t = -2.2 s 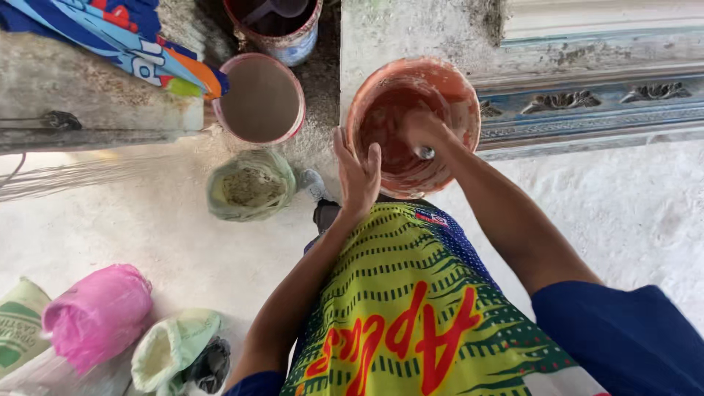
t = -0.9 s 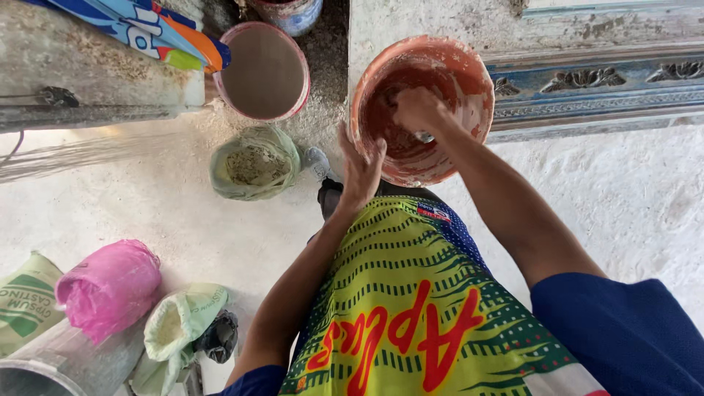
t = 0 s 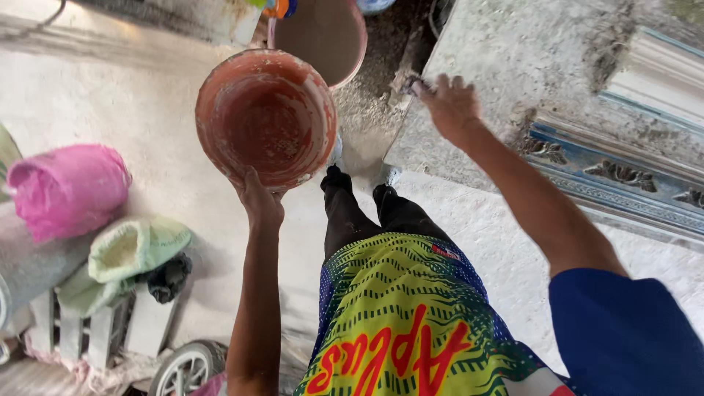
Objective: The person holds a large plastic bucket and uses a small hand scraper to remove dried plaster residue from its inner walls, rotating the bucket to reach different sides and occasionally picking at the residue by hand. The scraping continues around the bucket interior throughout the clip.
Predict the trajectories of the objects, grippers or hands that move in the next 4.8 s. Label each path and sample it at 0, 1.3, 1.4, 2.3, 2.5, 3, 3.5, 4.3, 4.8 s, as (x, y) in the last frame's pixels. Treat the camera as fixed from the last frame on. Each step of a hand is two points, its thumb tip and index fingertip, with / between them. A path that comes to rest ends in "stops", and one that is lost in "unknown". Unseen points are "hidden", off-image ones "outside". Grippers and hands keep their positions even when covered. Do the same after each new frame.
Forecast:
orange plastic bucket: (266, 119) (253, 120) (217, 112) (213, 106) (338, 92) (454, 126) (457, 139) (452, 152) (456, 155)
small metal hand scraper: (414, 86) (437, 38) (421, 35) (348, 68) (450, 83) (452, 139) (416, 130) (438, 134) (442, 128)
left hand: (251, 170)/(226, 157) (234, 173)/(207, 155) (227, 174)/(200, 156) (193, 148)/(158, 134) (284, 131)/(289, 124) (412, 120)/(400, 87) (423, 134)/(424, 98) (439, 168)/(433, 124) (449, 169)/(437, 121)
right hand: (437, 112)/(420, 89) (444, 59)/(459, 49) (427, 53)/(433, 39) (358, 104)/(357, 106) (443, 107)/(442, 108) (453, 159)/(455, 136) (417, 135)/(420, 121) (430, 150)/(434, 130) (425, 150)/(431, 142)

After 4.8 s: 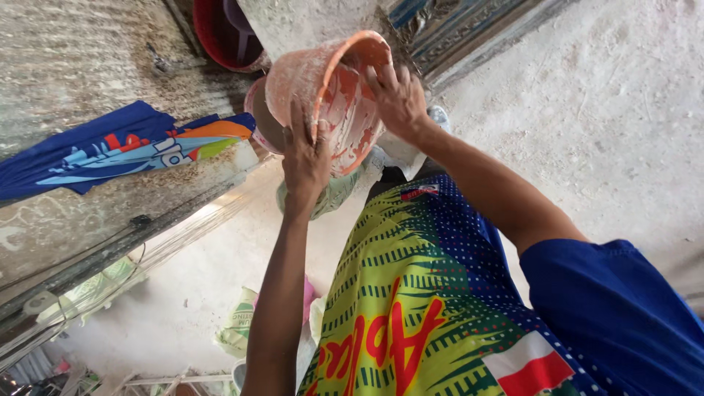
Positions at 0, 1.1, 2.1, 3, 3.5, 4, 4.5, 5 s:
orange plastic bucket: (330, 99) (330, 106) (324, 105) (326, 118) (323, 122) (318, 109) (319, 114) (317, 98)
small metal hand scraper: (361, 68) (368, 112) (353, 76) (337, 152) (327, 148) (330, 126) (337, 81) (333, 124)
left hand: (323, 120)/(291, 96) (330, 145)/(295, 125) (326, 145)/(292, 128) (322, 168)/(293, 153) (330, 176)/(290, 169) (330, 158)/(288, 155) (317, 160)/(285, 159) (320, 138)/(279, 137)
right hand: (367, 99)/(369, 86) (380, 131)/(378, 113) (369, 102)/(350, 82) (347, 156)/(342, 143) (341, 150)/(331, 144) (346, 130)/(324, 120) (358, 111)/(348, 82) (349, 136)/(331, 120)

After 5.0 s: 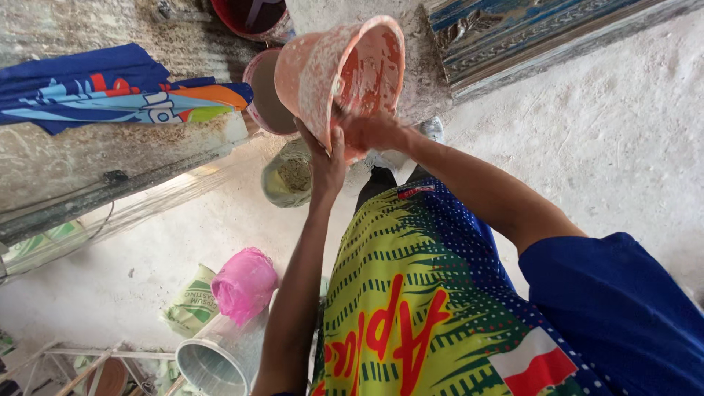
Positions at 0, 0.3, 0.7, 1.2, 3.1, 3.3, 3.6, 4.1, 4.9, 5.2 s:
small metal hand scraper: (342, 114) (378, 62) (359, 111) (357, 133) (350, 127) (376, 105) (368, 120) (354, 129) (344, 125) (345, 134)
left hand: (337, 126)/(291, 117) (347, 127)/(292, 111) (344, 124)/(292, 112) (326, 132)/(298, 122) (319, 109)/(288, 81) (311, 107)/(285, 76) (325, 112)/(295, 83) (329, 120)/(295, 100) (316, 129)/(288, 113) (312, 128)/(289, 116)
right hand: (356, 130)/(341, 110) (394, 111)/(384, 83) (389, 131)/(373, 113) (397, 123)/(393, 112) (364, 132)/(363, 139) (379, 125)/(384, 129) (386, 127)/(382, 132) (373, 133)/(369, 140) (363, 130)/(363, 119) (365, 133)/(356, 129)

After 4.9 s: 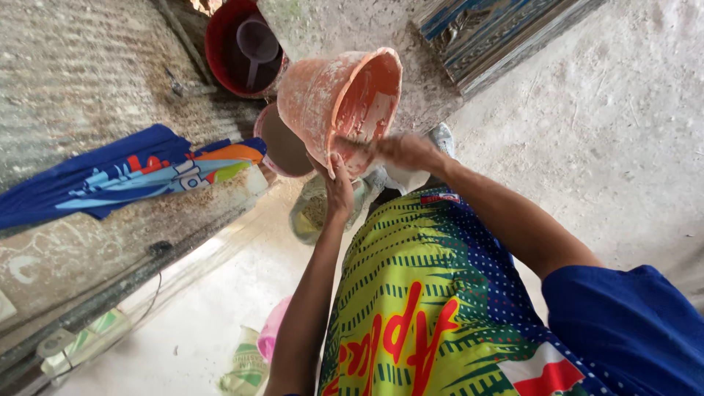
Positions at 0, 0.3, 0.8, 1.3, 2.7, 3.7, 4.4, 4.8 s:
small metal hand scraper: (359, 147) (362, 155) (371, 146) (383, 106) (395, 132) (370, 155) (378, 150) (371, 141)
left hand: (336, 154)/(305, 149) (332, 154)/(306, 151) (336, 140)/(305, 145) (334, 144)/(308, 145) (357, 146)/(350, 141) (346, 158)/(344, 158) (355, 137)/(307, 136) (358, 150)/(309, 145)
right hand: (378, 148)/(375, 138) (381, 149)/(370, 148) (398, 143)/(404, 130) (395, 122)/(398, 111) (422, 124)/(424, 117) (384, 157)/(392, 164) (395, 153)/(388, 119) (388, 154)/(396, 151)

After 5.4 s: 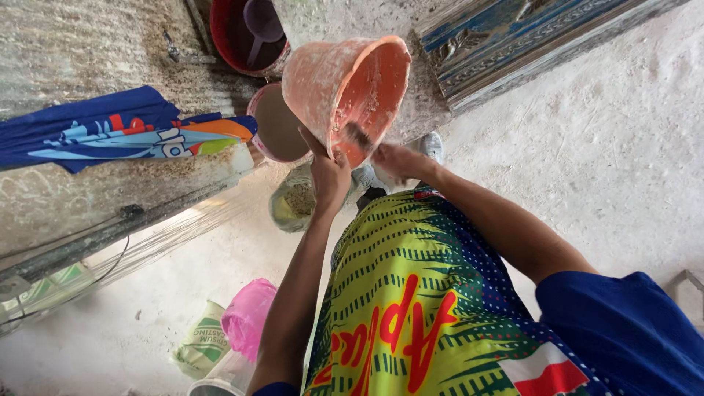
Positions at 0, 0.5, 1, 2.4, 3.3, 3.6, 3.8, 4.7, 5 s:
small metal hand scraper: (364, 142) (385, 120) (394, 103) (389, 101) (363, 153) (393, 109) (373, 140) (400, 93) (372, 139)
left hand: (335, 149)/(290, 125) (363, 150)/(304, 123) (340, 147)/(300, 128) (353, 150)/(302, 140) (347, 141)/(305, 130) (331, 150)/(288, 132) (345, 139)/(296, 120) (358, 147)/(303, 129) (339, 156)/(300, 134)
right hand: (380, 145)/(389, 148) (391, 140)/(397, 134) (397, 131)/(400, 126) (388, 128)/(385, 108) (384, 156)/(372, 141) (400, 132)/(390, 108) (395, 142)/(381, 126) (407, 132)/(396, 117) (388, 151)/(381, 132)

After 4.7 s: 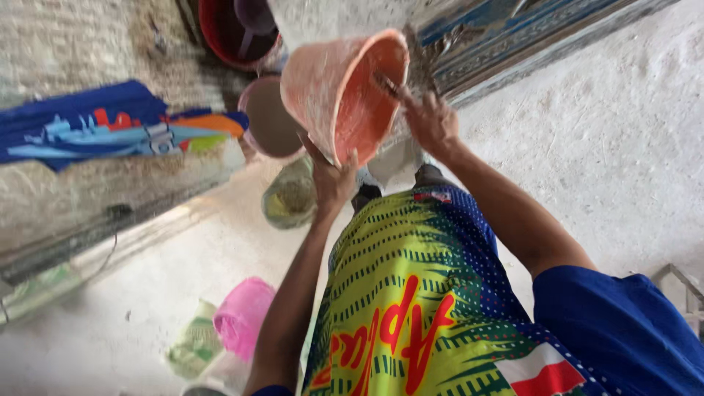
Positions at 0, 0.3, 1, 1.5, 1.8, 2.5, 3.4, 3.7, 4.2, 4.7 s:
orange plastic bucket: (345, 93) (345, 100) (339, 97) (343, 97) (344, 95) (228, 163) (246, 186) (245, 186) (222, 213) (184, 249)
small metal hand scraper: (394, 90) (366, 136) (358, 98) (359, 67) (337, 124) (316, 119) (340, 87) (345, 75) (243, 70) (201, 189)
left hand: (352, 145)/(297, 127) (333, 153)/(294, 132) (345, 147)/(291, 127) (319, 135)/(288, 100) (323, 130)/(289, 98) (242, 207)/(216, 203) (265, 222)/(261, 219) (265, 222)/(265, 218) (261, 249)/(230, 251) (202, 283)/(183, 287)
right hand: (401, 129)/(390, 114) (382, 149)/(375, 130) (355, 125)/(353, 119) (370, 94)/(355, 65) (347, 123)/(347, 120) (333, 136)/(324, 125) (358, 73)/(379, 73) (356, 73)/(373, 62) (267, 87)/(272, 78) (209, 184)/(214, 179)

